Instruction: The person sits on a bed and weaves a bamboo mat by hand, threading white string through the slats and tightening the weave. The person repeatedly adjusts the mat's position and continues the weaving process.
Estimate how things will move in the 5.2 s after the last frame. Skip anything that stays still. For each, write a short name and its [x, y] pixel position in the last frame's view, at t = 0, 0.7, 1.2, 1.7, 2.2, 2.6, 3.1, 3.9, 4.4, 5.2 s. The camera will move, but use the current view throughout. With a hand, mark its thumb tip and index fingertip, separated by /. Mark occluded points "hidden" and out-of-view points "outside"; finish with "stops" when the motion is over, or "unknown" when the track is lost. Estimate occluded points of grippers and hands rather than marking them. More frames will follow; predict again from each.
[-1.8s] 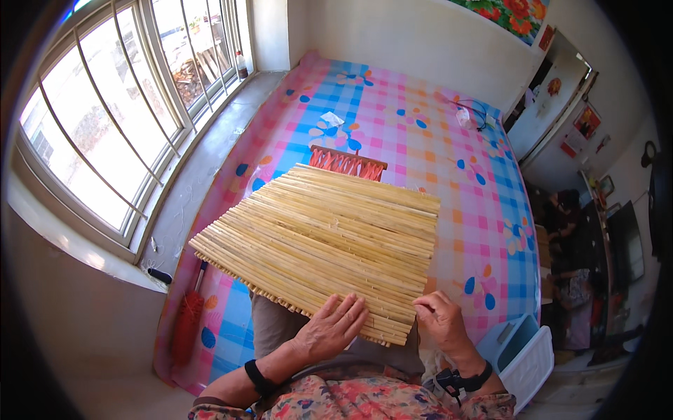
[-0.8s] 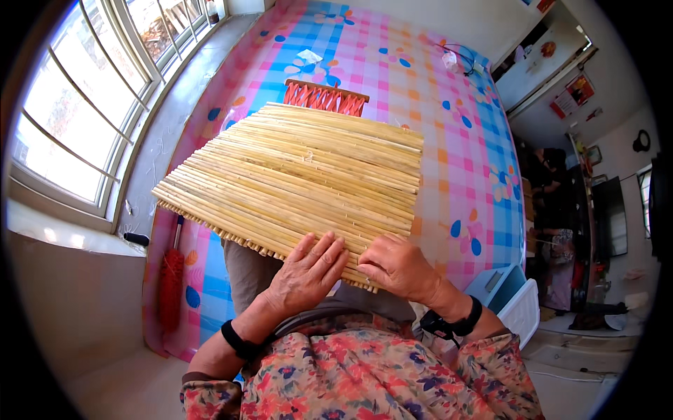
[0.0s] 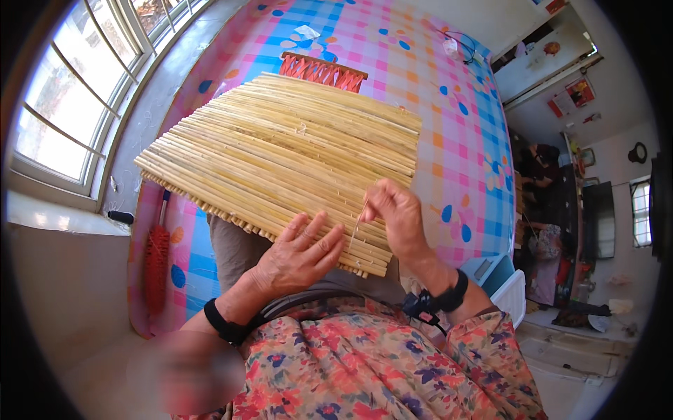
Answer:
bamboo slat mat: [294, 166] [282, 170] [282, 162] [278, 159] [279, 154] [280, 164] stops
needle with white string: [357, 224] [372, 206] [375, 240] [349, 243] [340, 242] [365, 218] [345, 237] [344, 235] [343, 237] [345, 232]
left hand: [326, 261]/[341, 241] [331, 263]/[344, 243] [328, 263]/[341, 242] [331, 266]/[349, 250] [328, 272]/[348, 253] [311, 258]/[325, 239] [309, 254]/[321, 236] [316, 257]/[319, 235] [323, 263]/[320, 236] [326, 259]/[322, 236]
right hand: [356, 204]/[356, 214] [372, 106]/[361, 137] [385, 241]/[384, 229] [365, 235]/[364, 246] [343, 238]/[345, 263] [383, 192]/[377, 185] [358, 257]/[349, 251] [350, 259]/[344, 250] [350, 256]/[346, 250] [353, 257]/[352, 254]

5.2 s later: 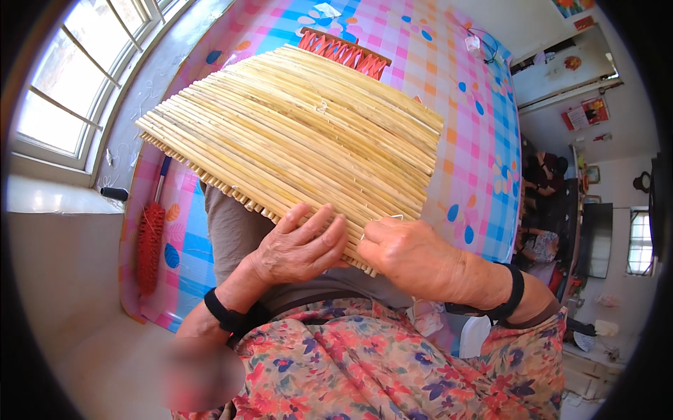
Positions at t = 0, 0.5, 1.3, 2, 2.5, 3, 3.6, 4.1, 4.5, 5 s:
bamboo slat mat: [302, 149] [299, 150] [238, 51] [234, 43] [248, 49] [248, 57] [240, 49] [242, 36] [243, 41] [254, 46]
needle with white string: [368, 231] [380, 224] [400, 128] [407, 120] [418, 120] [412, 120] hidden hidden hidden [409, 141]
left hand: [341, 257]/[340, 232] [351, 245]/[349, 217] [352, 161]/[333, 124] [354, 152]/[333, 113] [356, 161]/[335, 131] [351, 166]/[328, 136] [346, 148]/[319, 120] [357, 58]/[338, 59] [358, 104]/[339, 81] [379, 167]/[365, 140]
right hand: [375, 260]/[374, 257] [418, 230]/[392, 229] [452, 112]/[412, 105] [462, 103]/[419, 94] [461, 111]/[418, 107] [449, 125]/[405, 120] [426, 120]/[390, 117] [426, 69]/[417, 58] [418, 80]/[405, 73] [441, 150]/[419, 147]

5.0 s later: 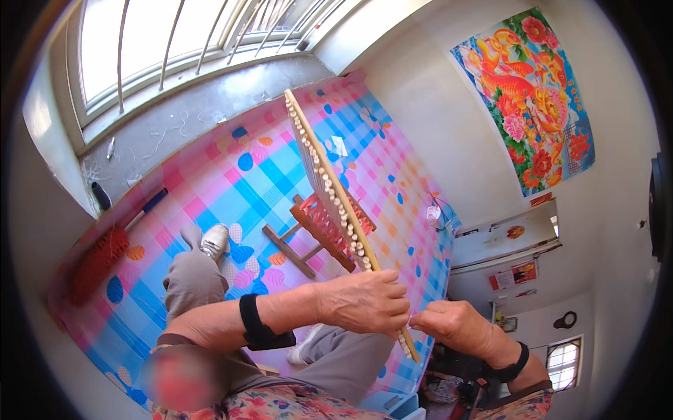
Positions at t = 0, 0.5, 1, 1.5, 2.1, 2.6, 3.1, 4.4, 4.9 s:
bamboo slat mat: [339, 210] [335, 224] [332, 228] [353, 256] [397, 275] [419, 257] [397, 280] [420, 292] [435, 281]
needle with white string: [410, 320] [401, 333] [412, 325] [424, 316] [396, 302] [364, 318] hidden hidden [445, 328]
left hand: [391, 331]/[390, 316] [379, 347]/[377, 331] [374, 347]/[369, 335] [379, 333]/[385, 314] [383, 325]/[397, 309] [398, 288]/[413, 275] [383, 329]/[395, 315] [406, 315]/[427, 306] [430, 297]/[444, 293]
right hand: [425, 328]/[416, 325] [399, 343]/[396, 323] [386, 345]/[387, 312] [417, 351]/[429, 335] [383, 330]/[379, 324] [349, 368]/[350, 368] [371, 339]/[372, 325] [394, 330]/[381, 324] [435, 346]/[432, 342]

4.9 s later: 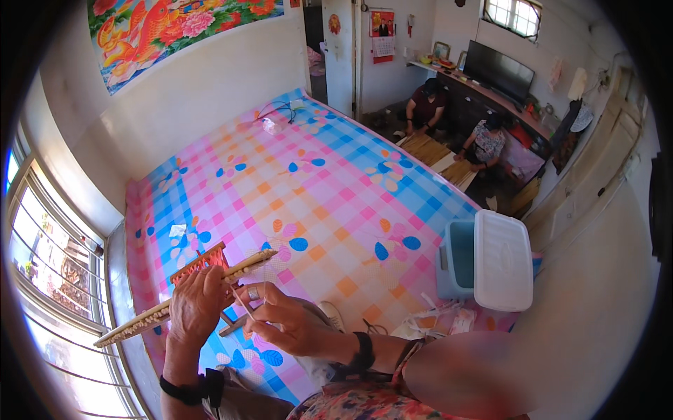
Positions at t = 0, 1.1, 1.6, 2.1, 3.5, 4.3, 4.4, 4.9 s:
bamboo slat mat: [189, 298] [191, 296] [189, 309] [171, 293] [173, 285] stops
needle with white string: [242, 302] [287, 301] [272, 276] [289, 253] [246, 262] [238, 262] stops
left hand: [223, 287]/[217, 274] [236, 279]/[225, 269] [230, 301]/[216, 283] [221, 274]/[203, 273] [216, 259]/[209, 248] [215, 257]/[205, 255] stops
right hand: [252, 329]/[250, 328] [243, 325]/[248, 324] [308, 265]/[299, 280] [328, 236]/[317, 233] [260, 270]/[251, 263] [244, 269]/[232, 253] stops

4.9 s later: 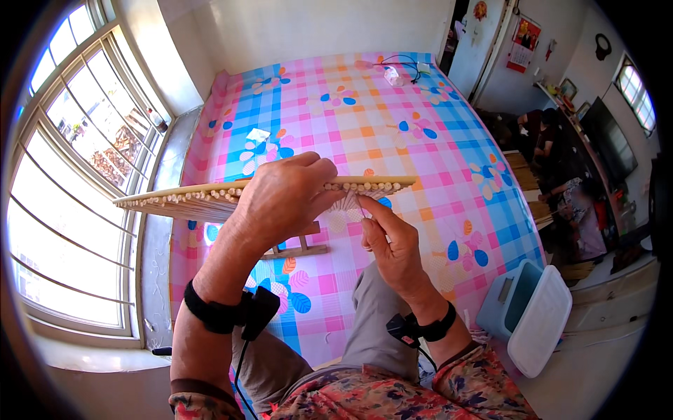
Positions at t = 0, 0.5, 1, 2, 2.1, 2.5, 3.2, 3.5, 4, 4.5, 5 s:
bamboo slat mat: [263, 197] [264, 198] [263, 200] [271, 195] [271, 194] [274, 198] [300, 266] stops
left hand: [335, 194]/[323, 183] [336, 193]/[325, 183] [343, 200]/[324, 190] [332, 195]/[324, 180] [332, 193]/[324, 179] [335, 198]/[328, 186] [354, 300]/[349, 284] [356, 312]/[349, 297] [356, 316]/[346, 303] [353, 319]/[342, 306] [351, 323]/[344, 311]
right hand: [364, 222]/[357, 196] [364, 221]/[359, 196] [363, 224]/[354, 199] [361, 223]/[351, 199] [361, 221]/[351, 197] [362, 221]/[353, 202] [382, 315]/[369, 303] [380, 324]/[369, 315] [387, 327]/[377, 317] [383, 328]/[375, 322] [378, 324]/[372, 326]

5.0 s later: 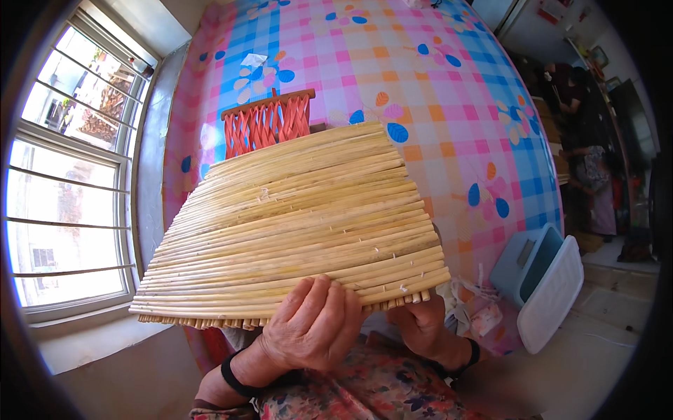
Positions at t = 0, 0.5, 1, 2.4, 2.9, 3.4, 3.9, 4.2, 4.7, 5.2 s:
bamboo slat mat: [297, 229] [297, 230] [292, 227] [291, 226] [287, 226] [288, 225] [288, 222] [286, 221] stops
left hand: [357, 307]/[348, 293] [361, 301]/[349, 289] [367, 292]/[354, 280] [366, 289]/[352, 274] [370, 285]/[351, 270] [370, 284]/[351, 269] [366, 283]/[349, 267] [357, 289]/[343, 275] [355, 292]/[341, 279] [347, 293]/[337, 284]
right hand: [391, 301]/[383, 303] [389, 296]/[381, 296] [382, 294]/[376, 274] [385, 285]/[380, 281] [387, 285]/[376, 280] [388, 284]/[378, 279] [385, 273]/[383, 258] [375, 281]/[380, 248] [369, 284]/[378, 247] [372, 286]/[387, 243]

